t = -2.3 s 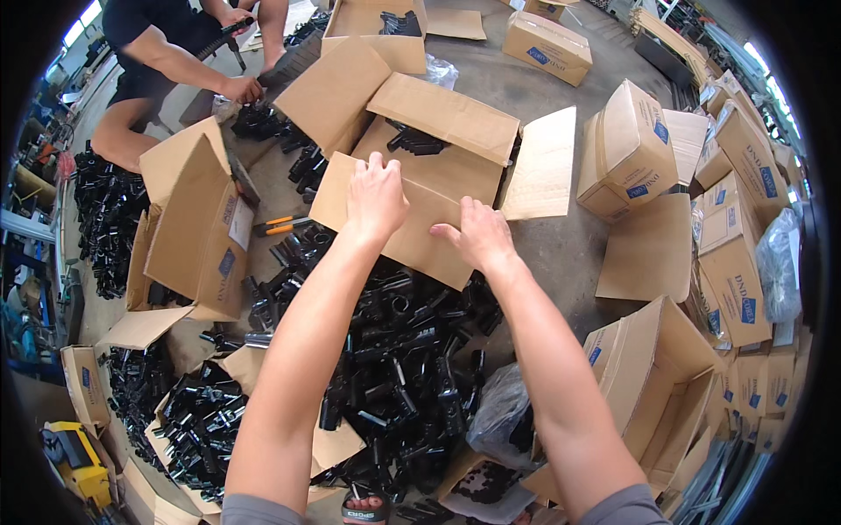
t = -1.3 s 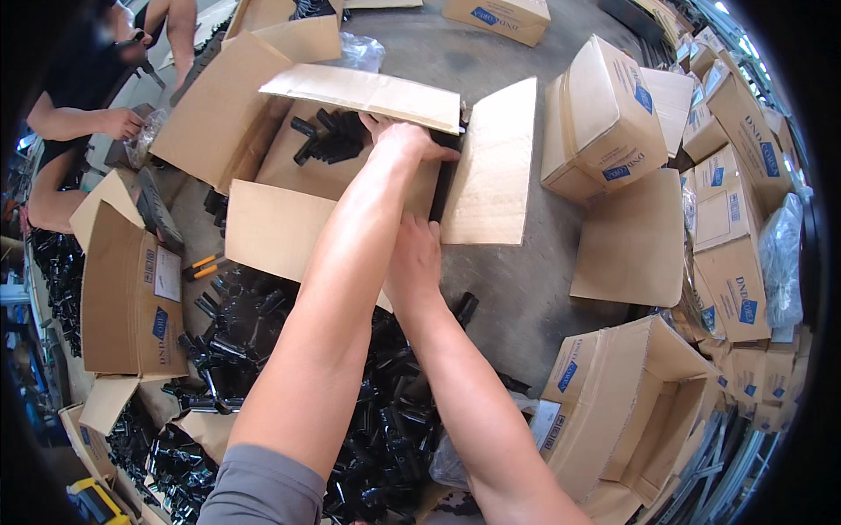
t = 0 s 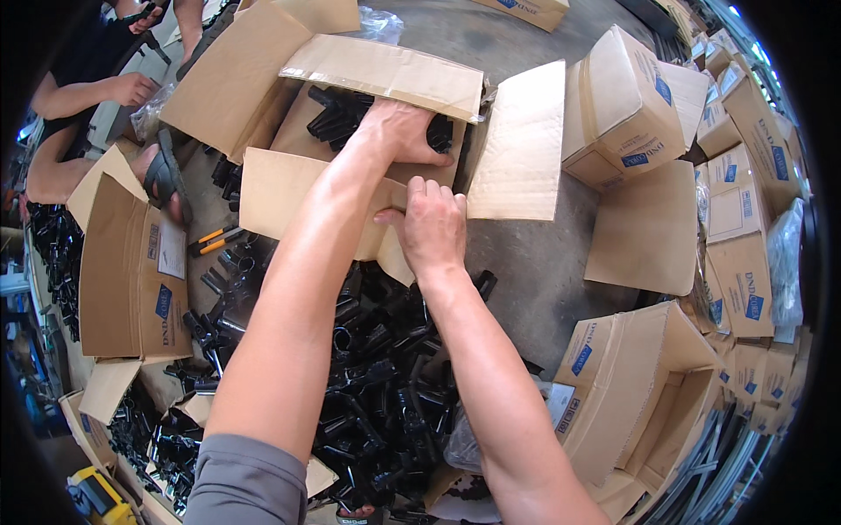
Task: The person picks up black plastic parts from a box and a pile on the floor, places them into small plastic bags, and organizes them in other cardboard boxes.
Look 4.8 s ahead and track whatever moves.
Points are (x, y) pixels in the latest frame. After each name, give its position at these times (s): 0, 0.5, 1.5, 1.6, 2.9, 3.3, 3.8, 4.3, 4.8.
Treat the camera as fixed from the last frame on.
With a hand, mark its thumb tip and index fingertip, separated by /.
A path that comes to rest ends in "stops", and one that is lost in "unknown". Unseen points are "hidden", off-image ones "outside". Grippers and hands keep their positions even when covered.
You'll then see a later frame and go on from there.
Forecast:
open cardboard box: (374, 144) (384, 144) hidden hidden (349, 152) stops
nested stack of black parts: (438, 133) (441, 95) (335, 466) (336, 496) outside outside (435, 515) (445, 513) (441, 508)
left hand: (448, 154)/(450, 96) (471, 106)/(448, 80) (234, 494)/(306, 447) outside/(341, 502) unknown

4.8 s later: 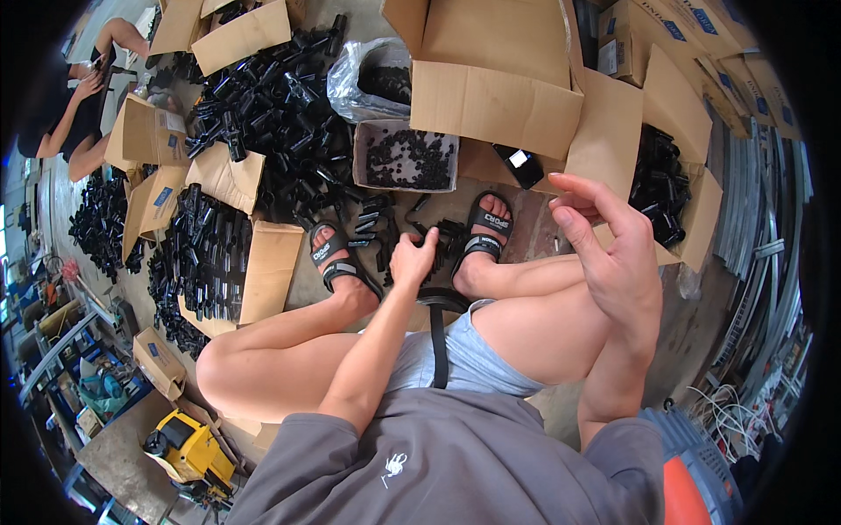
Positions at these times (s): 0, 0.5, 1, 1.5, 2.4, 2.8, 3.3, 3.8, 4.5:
black pipe joint half: (419, 205) (414, 208) (271, 156) (175, 170) (144, 139) (214, 96) (184, 113) (229, 125) (212, 126)
black pipe joint half: hidden hidden hidden hidden hidden (332, 132) (267, 101) (271, 108) (238, 119)
left hand: (437, 233)/(414, 238) (403, 216)/(393, 217) (269, 184)/(261, 175) (174, 161)/(195, 146) (170, 159)/(177, 95) (232, 133)/(252, 96) (211, 149)/(237, 107) (250, 164)/(253, 108) (243, 185)/(252, 153)
right hand: (561, 212)/(560, 181) (547, 220)/(544, 188) (455, 205)/(457, 203) (453, 227)/(455, 222) (455, 206)/(458, 201) (362, 138)/(365, 130) (306, 96)/(316, 79) (284, 104)/(315, 51) (245, 110)/(264, 37)

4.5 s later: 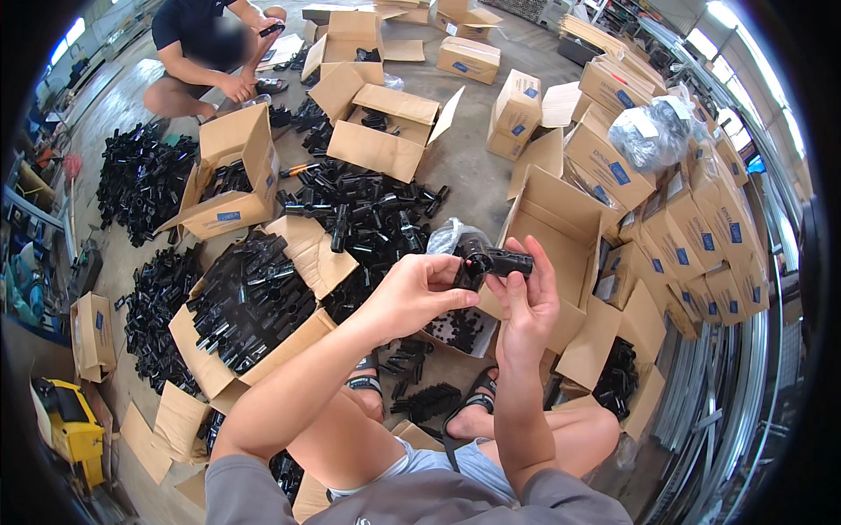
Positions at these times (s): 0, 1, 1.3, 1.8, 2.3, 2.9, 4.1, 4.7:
black pipe joint half: (480, 257) (438, 241) (396, 201) (377, 211) (385, 216) (407, 226) (428, 246) (419, 247)
black pipe joint half: (491, 265) (447, 251) (394, 214) (376, 223) (384, 228) (406, 238) (436, 260) (425, 255)
left hand: (474, 299)/(472, 283) (433, 282)/(429, 271) (399, 239)/(397, 225) (382, 243)/(379, 232) (388, 249)/(385, 234) (398, 262)/(396, 242) (424, 285)/(417, 263) (427, 254)/(432, 241)
right hand: (514, 270)/(528, 239) (488, 245)/(486, 220) (484, 241)/(480, 238) (458, 273)/(462, 268) (455, 277)/(460, 274) (459, 216)/(469, 207) (447, 270)/(452, 232) (447, 251)/(451, 223)

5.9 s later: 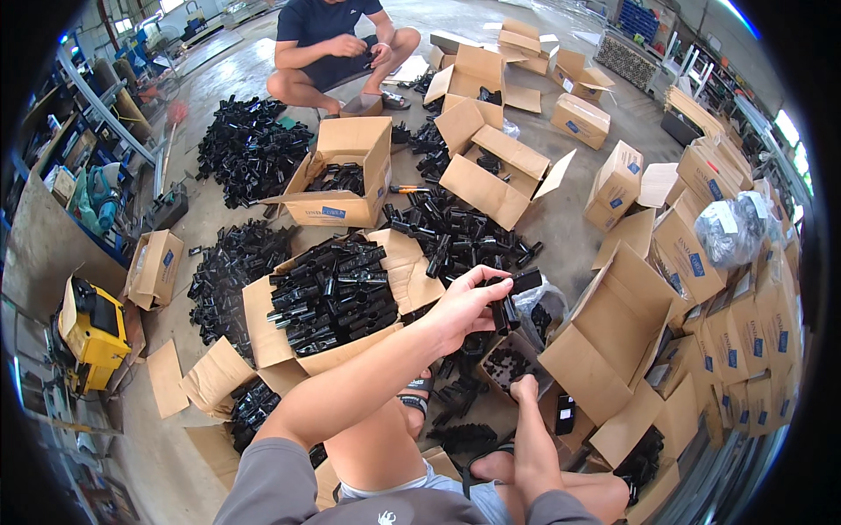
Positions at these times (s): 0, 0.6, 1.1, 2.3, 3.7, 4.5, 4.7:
black pipe joint half: (507, 287) (515, 297) (522, 295) (526, 298) (504, 267) (491, 278) (487, 278)
black pipe joint half: (507, 301) (512, 310) (520, 306) (527, 304) (504, 278) (491, 287) (486, 287)
left hand: (508, 281)/(508, 280) (518, 294)/(516, 286) (520, 301)/(519, 287) (526, 309)/(526, 292) (493, 293)/(492, 276) (473, 297)/(481, 273) (467, 296)/(475, 272)
right hand: (517, 384)/(517, 381) (534, 325)/(538, 317) (526, 311)/(530, 304) (533, 312)/(530, 302) (550, 298)/(550, 296) (526, 323)/(528, 323) (537, 310)/(541, 309)

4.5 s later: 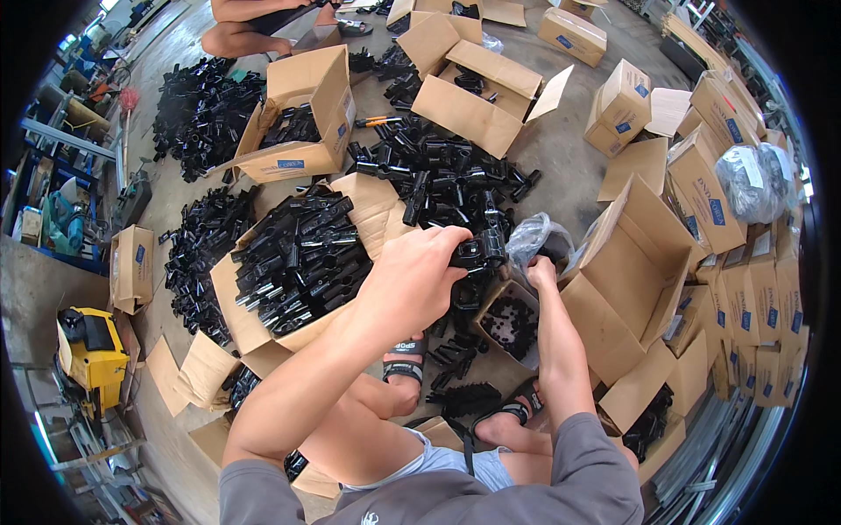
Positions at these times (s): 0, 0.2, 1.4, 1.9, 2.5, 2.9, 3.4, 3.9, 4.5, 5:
black pipe joint half: (481, 245) (475, 244) (510, 299) (524, 302) (568, 333) (575, 341) (568, 334) (550, 294) (555, 283) (557, 275)
black pipe joint half: (481, 257) (475, 257) (509, 311) (527, 313) (567, 346) (573, 355) (571, 346) (543, 305) (546, 297) (549, 288)
left hand: (457, 272)/(465, 238) (449, 270)/(457, 238) (486, 304)/(490, 288) (500, 324)/(511, 291) (541, 357)/(563, 319) (543, 366)/(567, 338) (543, 361)/(561, 325) (517, 315)/(528, 309) (525, 316)/(541, 301) (525, 307)/(540, 280)
right hand: (527, 265)/(529, 264) (539, 252)/(543, 250) (504, 298)/(516, 292) (527, 327)/(535, 292) (551, 358)/(568, 322) (548, 364)/(566, 328) (562, 351)/(568, 323) (568, 292)/(557, 299) (508, 340)/(516, 332) (504, 340)/(509, 333)

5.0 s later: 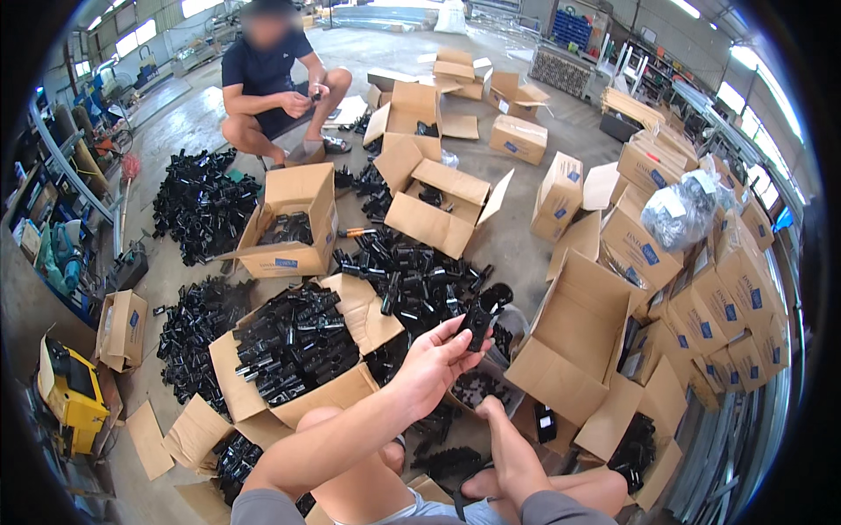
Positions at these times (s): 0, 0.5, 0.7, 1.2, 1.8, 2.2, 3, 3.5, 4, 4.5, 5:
black pipe joint half: (486, 311) (488, 306) (466, 301) (464, 291) (462, 292) (461, 291) (469, 295) (468, 294) (468, 294) (463, 292) (458, 289)
black pipe joint half: (482, 320) (483, 316) (462, 312) (468, 303) (465, 303) (464, 302) (472, 305) (471, 305) (470, 305) (466, 302) (460, 301)
left hand: (468, 333)/(477, 319) (471, 327)/(472, 313) (454, 325)/(455, 312) (456, 322)/(449, 303) (454, 323)/(448, 301) (454, 323)/(447, 301) (458, 326)/(450, 304) (458, 327)/(451, 305) (454, 327)/(447, 304) (452, 323)/(446, 301) (448, 321)/(440, 298)
right hand: (476, 411)/(481, 406) (471, 403)/(479, 401) (472, 401)/(475, 398) (475, 323)/(479, 312) (465, 316)/(470, 309) (465, 315)/(468, 310) (470, 316)/(473, 312) (470, 315)/(472, 307) (470, 316)/(470, 314) (464, 316)/(465, 311) (459, 315)/(461, 310)

